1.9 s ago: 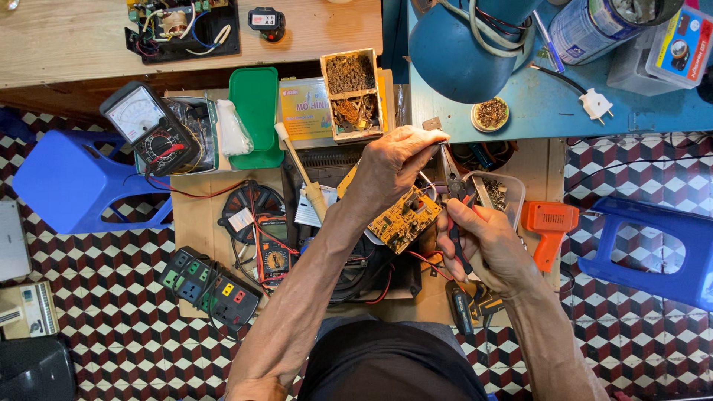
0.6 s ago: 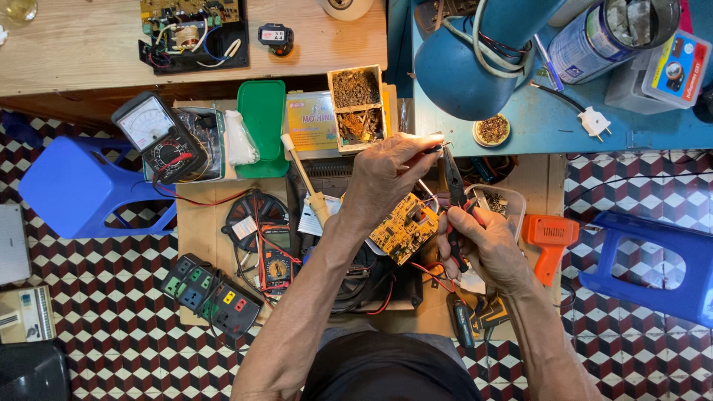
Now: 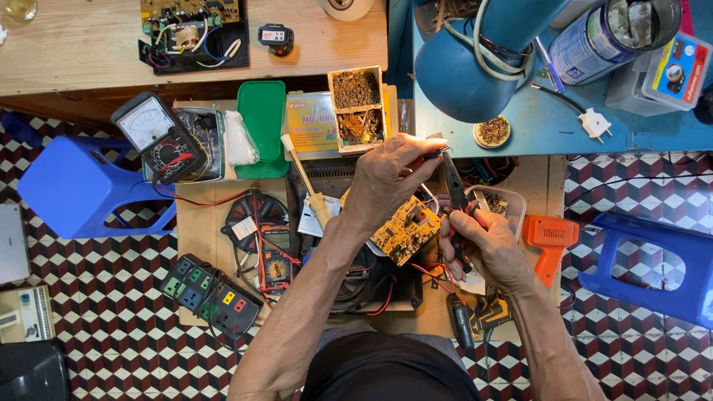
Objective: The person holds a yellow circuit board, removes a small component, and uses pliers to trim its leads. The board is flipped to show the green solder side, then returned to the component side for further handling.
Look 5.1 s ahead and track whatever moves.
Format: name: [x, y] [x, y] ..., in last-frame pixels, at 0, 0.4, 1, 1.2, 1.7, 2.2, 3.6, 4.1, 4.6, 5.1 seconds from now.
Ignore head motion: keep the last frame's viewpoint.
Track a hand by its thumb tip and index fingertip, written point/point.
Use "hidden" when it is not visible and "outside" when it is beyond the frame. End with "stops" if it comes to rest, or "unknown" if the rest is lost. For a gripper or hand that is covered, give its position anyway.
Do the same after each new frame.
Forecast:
left hand: [440, 162]/[443, 143] [439, 163]/[444, 146] [438, 162]/[442, 146] [433, 162]/[434, 141] [431, 159]/[433, 143] [432, 162]/[433, 146] [430, 161]/[432, 147] stops

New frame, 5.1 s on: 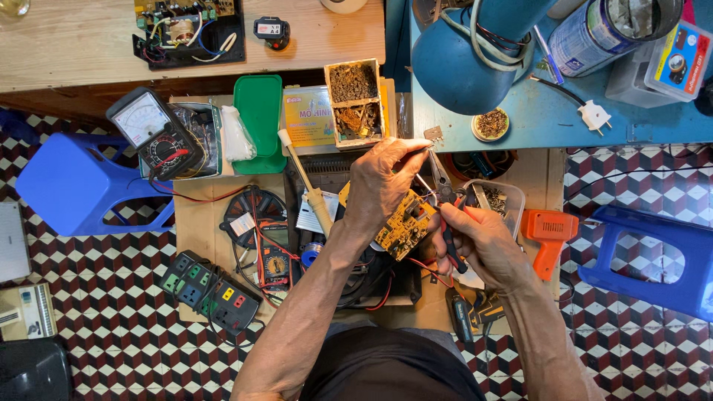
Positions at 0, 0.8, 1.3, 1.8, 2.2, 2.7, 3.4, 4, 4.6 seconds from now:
red and black needle-nose pliers: [448, 202] [456, 199] [478, 194] [454, 195] [446, 196] [454, 197] stops
small black component with metal leads: [427, 147] [433, 146] [437, 137] [436, 146] [432, 144] [434, 146] stops
left hand: [423, 154]/[425, 141] [429, 155]/[430, 142] [427, 151]/[427, 140] [423, 154]/[435, 146] [416, 148]/[429, 146] [419, 150]/[434, 146] [424, 149]/[438, 150] [428, 147]/[441, 148] [430, 155]/[438, 142]
right hand: [451, 207]/[436, 227] [462, 202]/[444, 226] [473, 204]/[455, 205] [457, 202]/[436, 208] [451, 199]/[424, 212] [464, 205]/[438, 219] [458, 207]/[442, 225] [455, 206]/[441, 224] [463, 206]/[440, 221]

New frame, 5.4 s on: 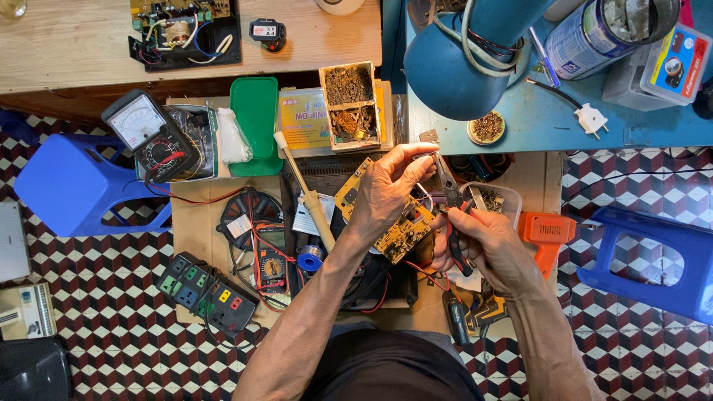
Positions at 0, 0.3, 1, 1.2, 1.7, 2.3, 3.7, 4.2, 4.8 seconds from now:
red and black needle-nose pliers: [453, 202] [456, 204] [456, 201] [458, 199] [458, 196] [458, 199] [454, 202] [469, 203] [471, 201]
left hand: [425, 161]/[435, 148] [415, 152]/[424, 142] [410, 152]/[423, 138] [419, 159]/[417, 133] [422, 159]/[425, 144] [421, 156]/[423, 141] [423, 163]/[416, 137] [415, 141]/[427, 137] [423, 141]/[434, 135]
right hand: [458, 212]/[440, 225] [460, 212]/[439, 226] [457, 210]/[439, 219] [457, 207]/[440, 212] [458, 204]/[443, 208] [457, 209]/[440, 208] [460, 214]/[436, 223] [475, 214]/[451, 222] [477, 211]/[453, 220]

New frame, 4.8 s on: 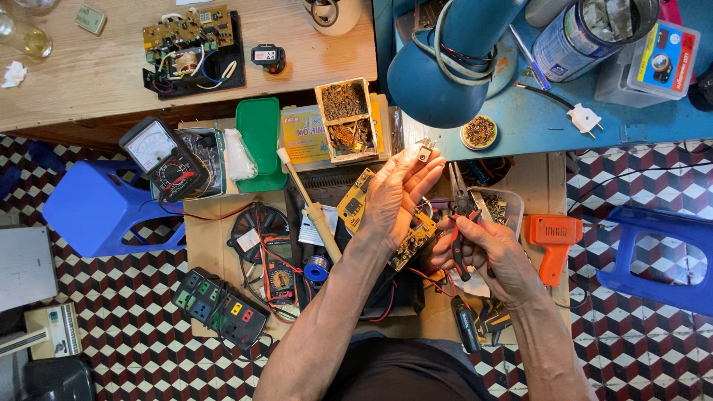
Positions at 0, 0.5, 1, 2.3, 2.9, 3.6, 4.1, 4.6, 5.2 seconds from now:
red and black needle-nose pliers: [462, 208] [503, 189] [523, 128] [521, 150] stops
yellow circuit board with green underside: [393, 224] [393, 224] [393, 224] [395, 223] [370, 226] [381, 228] [388, 226] [383, 231] [385, 236]
small black component with metal leads: [424, 154] [411, 163] [359, 222] hidden hidden hidden hidden hidden hidden
left hand: [409, 152]/[422, 146] [399, 167]/[404, 157] [351, 224]/[357, 213] [352, 209]/[353, 208] [345, 222]/[359, 213] [342, 215]/[354, 208] [340, 212]/[352, 204] [351, 223]/[362, 212] [368, 241]/[378, 227]
right hand: [467, 218]/[445, 228] [494, 192]/[486, 201] [518, 140]/[547, 109] [418, 304]/[423, 284] [374, 244]/[379, 221] [390, 247]/[395, 229] [389, 253]/[394, 237] [387, 250]/[394, 223] [399, 258]/[409, 232]

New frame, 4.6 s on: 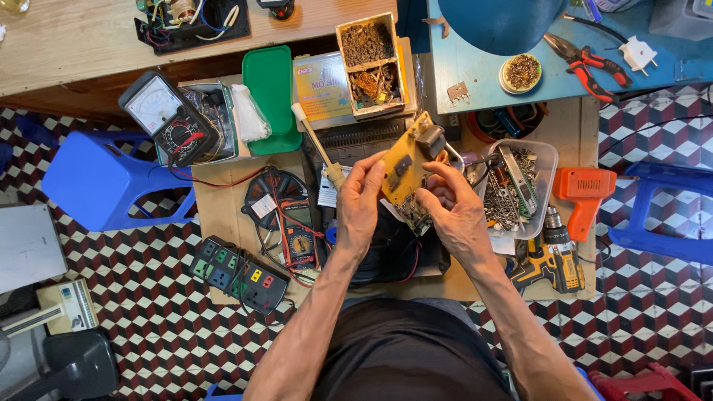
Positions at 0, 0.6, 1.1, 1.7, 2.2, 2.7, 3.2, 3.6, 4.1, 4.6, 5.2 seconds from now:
yellow circuit board with green underside: [416, 173] [422, 176] [410, 179] [426, 200] [452, 199] [440, 195] [447, 205] [469, 195] [497, 195] [510, 181] [441, 161]
left hand: [379, 167]/[389, 156] [402, 183]/[410, 169] [377, 172]/[386, 162] [366, 191]/[371, 182] [390, 222]/[398, 197] [416, 230]/[410, 205] [441, 236]/[441, 204] [470, 243]/[460, 195] [490, 240]/[492, 153] [534, 231]/[485, 135] [481, 183]/[428, 118]
right hand: [419, 195]/[425, 166] [432, 202]/[443, 173] [410, 192]/[415, 170] [492, 197]/[487, 207] [506, 187]/[490, 183] [437, 219]/[444, 210] [455, 224]/[451, 216] [477, 211]/[481, 206] [515, 205]/[514, 194] [556, 181]/[543, 173] [491, 147]/[481, 144]

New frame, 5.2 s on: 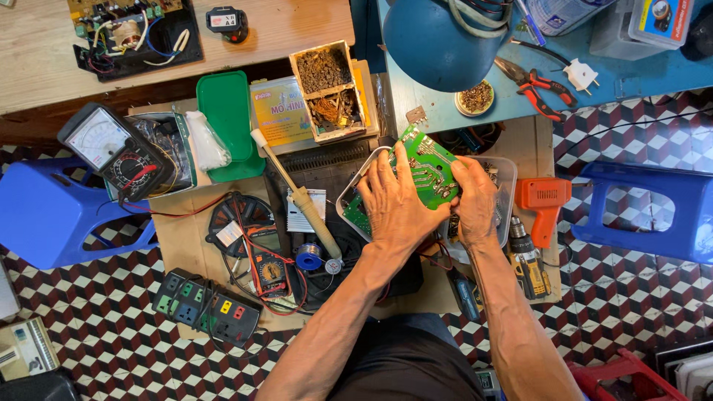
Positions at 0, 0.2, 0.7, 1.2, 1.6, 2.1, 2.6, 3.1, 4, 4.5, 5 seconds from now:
yellow circuit board with green underside: [410, 182] [410, 181] [408, 184] [407, 186] [406, 188] [404, 189] [403, 189] [402, 189] [422, 198] [439, 166] [459, 158]
left hand: [450, 202]/[395, 142] [448, 203]/[396, 143] [444, 204]/[391, 148] [440, 207]/[391, 151] [441, 210]/[392, 152] [438, 209]/[388, 154] [436, 210]/[387, 153] [434, 213]/[390, 152] [395, 204]/[404, 155] [384, 171]/[405, 147] [394, 165]/[407, 146]
right hand: [457, 166]/[448, 162] [454, 165]/[445, 160] [449, 167]/[440, 164] [448, 171]/[439, 166] [478, 167]/[450, 168] [473, 190]/[460, 180] [472, 188]/[454, 177] [463, 186]/[448, 174] [465, 201]/[440, 197] [451, 215]/[447, 206] [454, 219]/[455, 207]

